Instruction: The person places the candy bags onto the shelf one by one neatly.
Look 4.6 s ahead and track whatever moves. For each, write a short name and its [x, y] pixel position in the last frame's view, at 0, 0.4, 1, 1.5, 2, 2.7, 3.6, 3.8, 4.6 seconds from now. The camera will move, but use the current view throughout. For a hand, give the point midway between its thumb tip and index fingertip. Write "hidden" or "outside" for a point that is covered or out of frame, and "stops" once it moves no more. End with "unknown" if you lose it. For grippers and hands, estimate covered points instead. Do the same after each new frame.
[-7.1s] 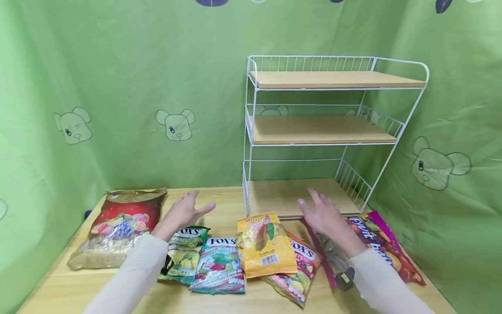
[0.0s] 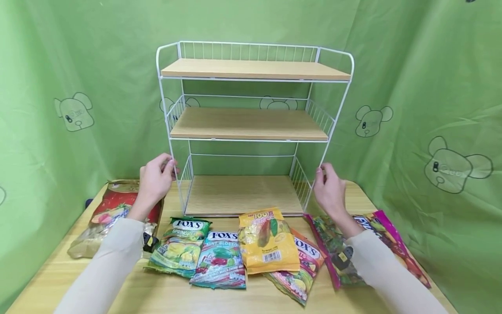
left hand: [189, 162] [186, 162] [183, 149] [183, 130] stops
right hand: [328, 169] [326, 169] [326, 170] [326, 170] [326, 171] [332, 148] [332, 152] [331, 155] [331, 161]

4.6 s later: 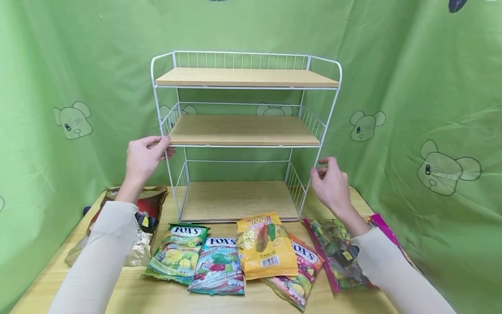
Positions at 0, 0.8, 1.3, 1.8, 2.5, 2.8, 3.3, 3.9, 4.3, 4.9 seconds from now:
right hand: [327, 165] [301, 207] [290, 224] [289, 232] [288, 233] [288, 235] [288, 232] stops

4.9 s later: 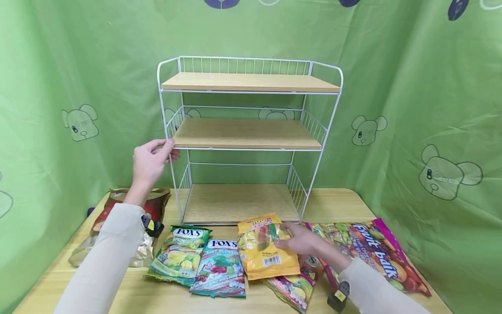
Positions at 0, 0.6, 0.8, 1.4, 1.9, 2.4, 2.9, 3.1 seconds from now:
yellow mango candy bag: [267, 246] [267, 243] [266, 241] [263, 232] [259, 211] [252, 194] [249, 173] [247, 172]
right hand: [290, 232] [290, 228] [289, 225] [286, 214] [283, 196] [277, 177] [275, 154] [272, 151]

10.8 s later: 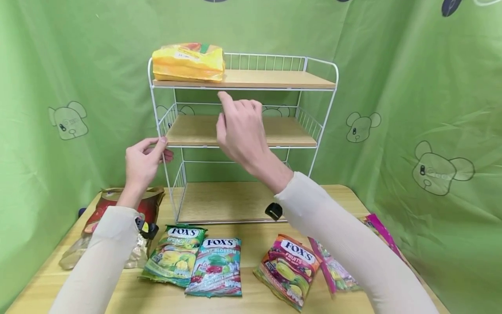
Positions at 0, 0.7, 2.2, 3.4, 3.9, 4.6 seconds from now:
light blue Fox's Mint Blossom candy bag: [215, 267] [215, 267] [215, 267] [215, 266] [223, 261] [222, 253]
right hand: [233, 107] [247, 176] [244, 236] [243, 240] [244, 234] [246, 237]

